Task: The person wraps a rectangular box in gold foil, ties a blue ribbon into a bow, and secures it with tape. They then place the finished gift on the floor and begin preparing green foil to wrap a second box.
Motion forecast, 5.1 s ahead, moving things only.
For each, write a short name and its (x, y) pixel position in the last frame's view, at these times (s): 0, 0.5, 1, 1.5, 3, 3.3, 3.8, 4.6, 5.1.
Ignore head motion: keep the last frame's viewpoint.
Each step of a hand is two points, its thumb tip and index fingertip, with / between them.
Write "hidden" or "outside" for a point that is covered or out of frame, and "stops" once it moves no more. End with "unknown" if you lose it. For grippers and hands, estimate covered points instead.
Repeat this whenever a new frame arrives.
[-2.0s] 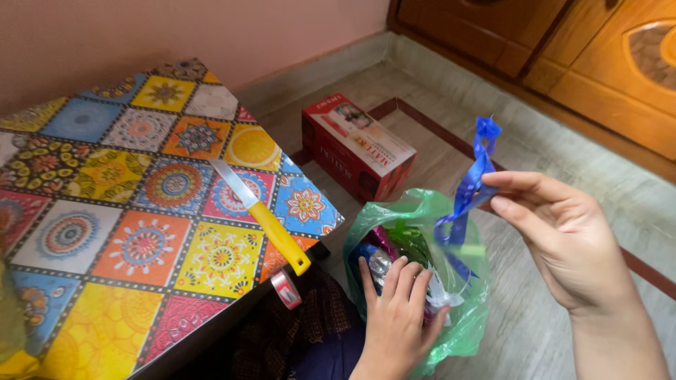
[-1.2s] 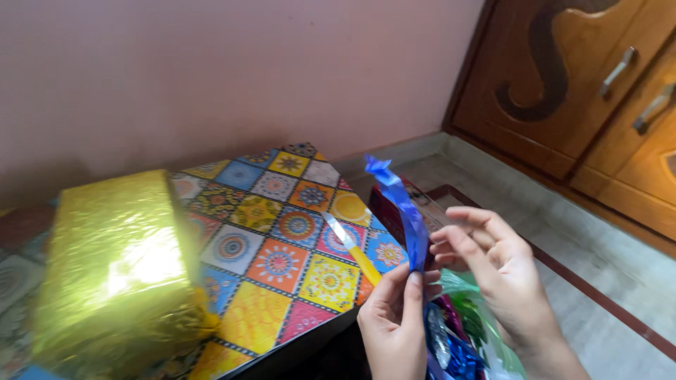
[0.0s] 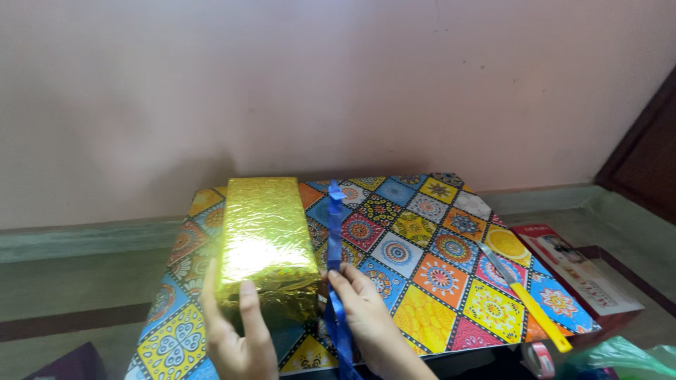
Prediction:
blue ribbon bow: (335, 259) (358, 273) (387, 260) (370, 240) (379, 229) (377, 222) (380, 220) (387, 218) (403, 219)
gold foil-wrapped box: (266, 251) (238, 251) stops
left hand: (246, 284)/(212, 264) (308, 315)/(295, 290) (383, 241)/(383, 238) (365, 225)/(357, 224) (385, 242)/(384, 240) (382, 237)/(384, 238) (381, 243)/(385, 234) (378, 236)/(374, 228) (382, 241)/(385, 247)
right hand: (331, 274)/(320, 275) (356, 269)/(340, 269) (400, 231)/(384, 232) (388, 283)/(380, 241) (416, 230)/(424, 233) (392, 254)/(392, 231) (394, 247)/(394, 235) (397, 245)/(397, 238) (392, 261)/(387, 250)

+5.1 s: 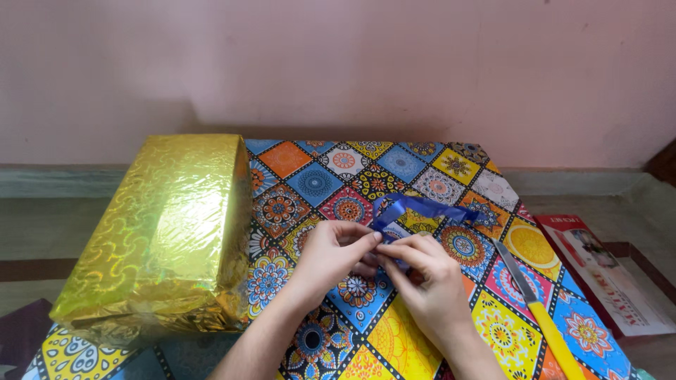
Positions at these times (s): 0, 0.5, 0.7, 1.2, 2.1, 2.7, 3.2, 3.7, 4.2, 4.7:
blue ribbon bow: (410, 209) (369, 194) (384, 207) (393, 206) (390, 210) (390, 205) (402, 221) (384, 206) (350, 230) (355, 245)
left hand: (377, 235)/(381, 242) (359, 214)/(369, 218) (374, 221)/(385, 223) (379, 228)/(391, 230) (380, 228)/(388, 219) (381, 227)/(389, 218) (388, 240)/(394, 227) (374, 222)/(382, 216) (358, 242)/(323, 183) (391, 299)/(348, 195)
right hand: (386, 264)/(382, 249) (373, 290)/(381, 288) (408, 242)/(403, 232) (383, 249)/(383, 245) (386, 251)/(387, 232) (389, 250)/(387, 240) (395, 249)/(399, 235) (388, 251)/(385, 242) (391, 323)/(407, 280) outside/(574, 353)

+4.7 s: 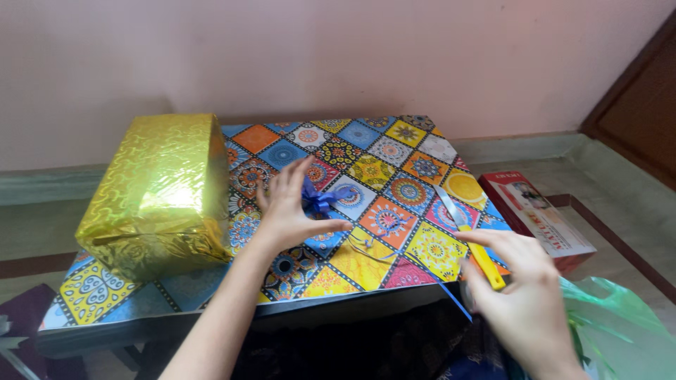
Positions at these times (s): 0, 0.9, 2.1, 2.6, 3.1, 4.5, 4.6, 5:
clear tape roll with red core: (470, 296) (480, 291) (483, 289) (515, 276) (488, 268) (379, 202) (378, 203) (377, 210)
left hand: (348, 231)/(308, 154) (464, 269)/(470, 244) (477, 257)/(464, 259) (476, 257)/(468, 263) (475, 237)/(471, 239) (382, 180)/(382, 171) (382, 180)/(385, 173) (385, 184)/(386, 176)
right hand: (464, 264)/(464, 235) (475, 278)/(482, 264) (482, 284)/(491, 269) (517, 266)/(519, 251) (485, 271)/(493, 248) (390, 169)/(387, 170) (390, 170)/(388, 171) (408, 160)/(406, 152)

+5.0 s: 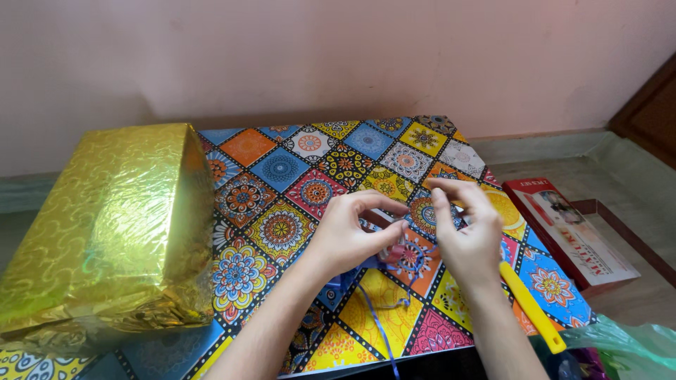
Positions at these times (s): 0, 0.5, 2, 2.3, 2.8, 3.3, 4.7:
yellow-handled knife: (518, 289) (481, 243) (411, 195) (400, 198) (390, 203) (389, 199) (432, 220)
clear tape roll with red core: (392, 248) (398, 243) (384, 235) (383, 238) (376, 237) (373, 237) (473, 309)
left hand: (405, 226)/(405, 212) (411, 226)/(408, 200) (386, 210)/(397, 187) (385, 210)/(395, 182) (378, 210)/(384, 181) (377, 210)/(383, 175) (480, 281)/(473, 205)
right hand: (434, 192)/(432, 181) (486, 253)/(499, 244) (414, 205)/(415, 192) (411, 210)/(411, 196) (402, 213)/(402, 200) (403, 212)/(402, 199) (480, 260)/(481, 242)

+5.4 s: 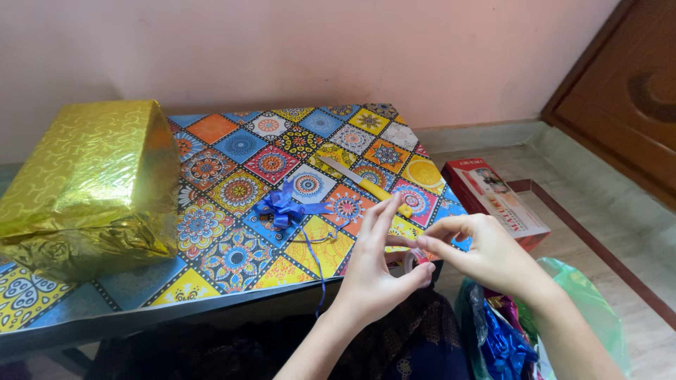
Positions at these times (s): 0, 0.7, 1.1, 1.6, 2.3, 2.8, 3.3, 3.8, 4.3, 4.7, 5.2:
blue ribbon bow: (283, 207) (283, 207) (283, 207) (283, 207) (283, 207) (300, 225) (298, 189) (301, 183) stops
clear tape roll with red core: (417, 264) (422, 267) (429, 278) (424, 275) (429, 273) stops
left hand: (430, 268)/(400, 193) (439, 270)/(402, 190) (438, 268)/(399, 205) (433, 271)/(396, 207) (344, 245)/(331, 193) (285, 236)/(295, 215) (293, 181)/(295, 185) (297, 180)/(300, 169) (292, 177)/(304, 171) (297, 183)/(302, 174) (297, 186)/(302, 177)
right hand: (422, 248)/(424, 246) (424, 247)/(420, 249) (427, 250)/(426, 251) (423, 239)/(436, 216) (365, 220)/(365, 208) (346, 191)/(343, 189) (322, 175)/(315, 168) (332, 172)/(327, 169) (330, 171)/(324, 170) (328, 175)/(328, 169) (315, 184)/(314, 175)

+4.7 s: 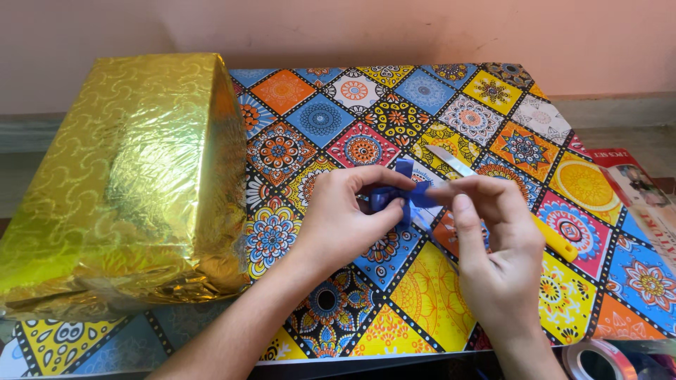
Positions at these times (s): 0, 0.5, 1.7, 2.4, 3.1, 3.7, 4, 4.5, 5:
left hand: (402, 202)/(410, 186) (402, 206)/(409, 192) (415, 216)/(420, 197) (412, 215)/(419, 197) (410, 212)/(420, 195) (407, 212)/(416, 197) (408, 212)/(418, 197) (404, 206)/(410, 191) (409, 206)/(416, 189)
right hand: (462, 200)/(458, 185) (436, 210)/(433, 194) (430, 211)/(441, 200) (415, 221)/(423, 208) (415, 220)/(420, 206) (420, 217)/(423, 202) (424, 221)/(424, 205) (432, 215)/(440, 203) (423, 217)/(428, 197)

